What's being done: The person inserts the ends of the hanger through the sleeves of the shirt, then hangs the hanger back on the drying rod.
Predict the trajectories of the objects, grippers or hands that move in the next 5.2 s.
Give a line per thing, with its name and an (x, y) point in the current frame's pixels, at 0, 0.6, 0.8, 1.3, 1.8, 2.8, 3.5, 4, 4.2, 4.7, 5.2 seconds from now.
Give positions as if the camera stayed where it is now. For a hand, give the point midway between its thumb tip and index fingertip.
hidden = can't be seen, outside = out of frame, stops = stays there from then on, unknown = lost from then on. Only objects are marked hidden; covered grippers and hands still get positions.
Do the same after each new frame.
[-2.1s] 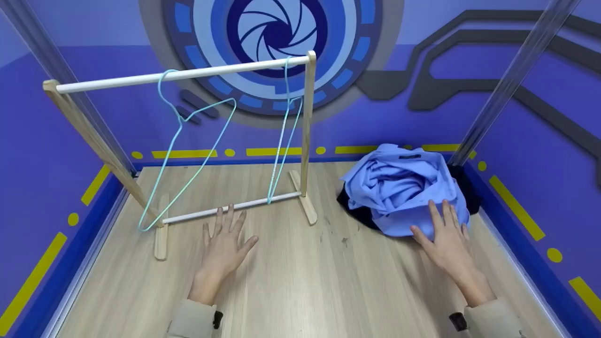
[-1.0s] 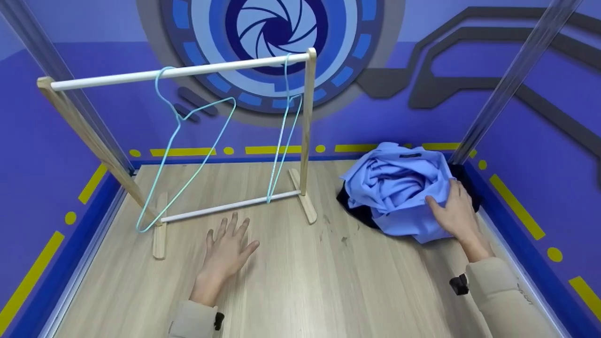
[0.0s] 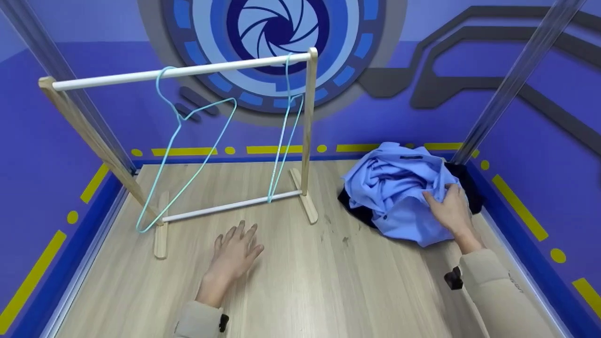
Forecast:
light blue shirt: (402, 192) (401, 194) (401, 194) (402, 195) (402, 196) (401, 198) (395, 202) (387, 204) (384, 205) (380, 208) (377, 211)
left hand: (263, 238) (264, 241) (265, 241) (268, 245) (271, 246) (275, 247) unknown
right hand: (438, 192) (443, 193) (436, 198) (429, 204) (421, 209) (409, 215) (394, 229) (380, 240) (376, 245) (366, 254) (357, 263)

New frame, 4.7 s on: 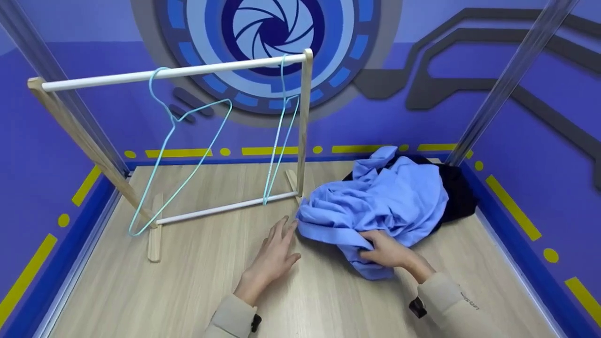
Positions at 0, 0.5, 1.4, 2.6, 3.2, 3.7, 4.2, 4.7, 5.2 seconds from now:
light blue shirt: (376, 209) (372, 212) (371, 214) (363, 211) (361, 217) (351, 228) (340, 239) (336, 243) (335, 245)
left hand: (302, 240) (310, 235) (313, 242) (321, 244) (314, 244) stops
right hand: (361, 255) (353, 264) (355, 256) (382, 223) (374, 240) (360, 249) (348, 264) (348, 262) (357, 247)

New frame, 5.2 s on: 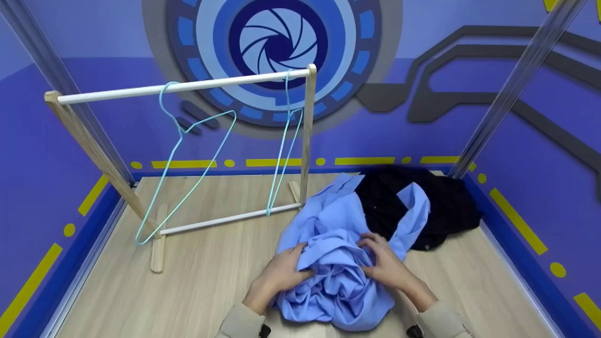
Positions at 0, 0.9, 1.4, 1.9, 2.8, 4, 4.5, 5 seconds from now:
light blue shirt: (338, 257) (336, 254) (336, 256) (336, 258) (336, 261) (334, 268) stops
right hand: (360, 260) (380, 247) (372, 249) (366, 254) (371, 250) (350, 263) (346, 264) (347, 253)

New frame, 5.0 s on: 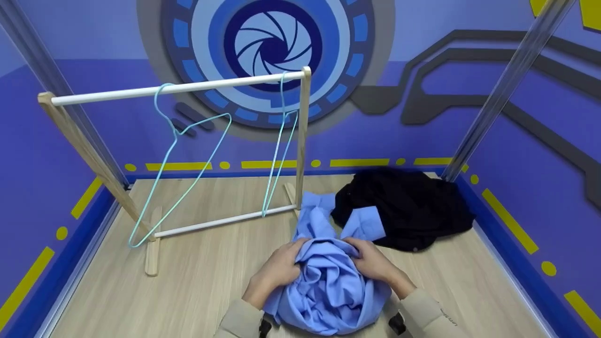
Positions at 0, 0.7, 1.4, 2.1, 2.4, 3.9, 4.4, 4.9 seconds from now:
left hand: (307, 253) (298, 244) (308, 253) (302, 266) (307, 267) (301, 249) (301, 243) (301, 240)
right hand: (343, 254) (351, 240) (360, 227) (363, 222) (365, 220) (361, 231) (355, 237) (360, 230)

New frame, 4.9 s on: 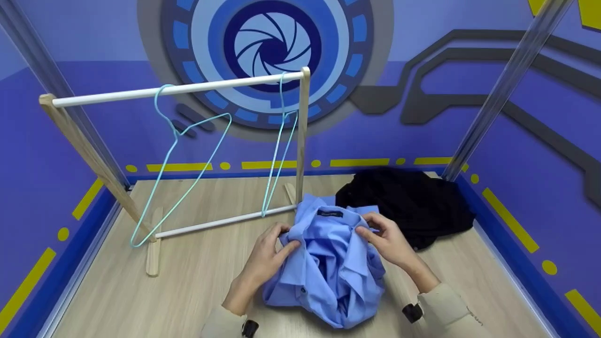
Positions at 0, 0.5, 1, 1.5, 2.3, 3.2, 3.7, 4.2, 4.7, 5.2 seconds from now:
light blue shirt: (326, 264) (326, 260) (327, 258) (330, 255) (335, 250) (338, 243) (334, 244) (329, 252) (329, 260) (324, 263)
left hand: (301, 240) (301, 235) (302, 233) (303, 234) (294, 251) (285, 237) (276, 222) (286, 225) (299, 226) (277, 220)
right hand: (359, 230) (364, 218) (366, 212) (368, 207) (384, 193) (394, 187) (393, 189) (375, 198) (360, 212) (359, 222)

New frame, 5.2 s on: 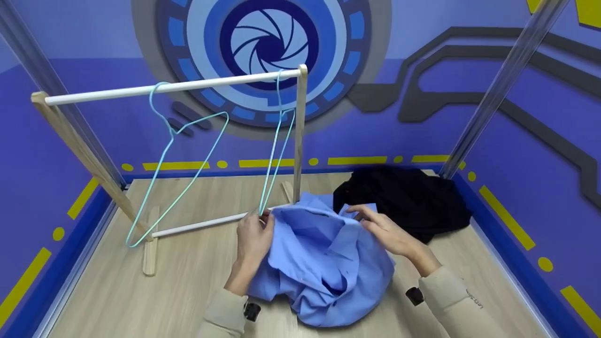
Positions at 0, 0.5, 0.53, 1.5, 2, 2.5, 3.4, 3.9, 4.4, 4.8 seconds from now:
left hand: (275, 219) (258, 213) (257, 213) (266, 216) (277, 218) (281, 222) (284, 219) (283, 218) (275, 218) (249, 208)
right hand: (357, 221) (365, 247) (365, 245) (378, 219) (350, 217) (349, 217) (361, 215) (367, 221) stops

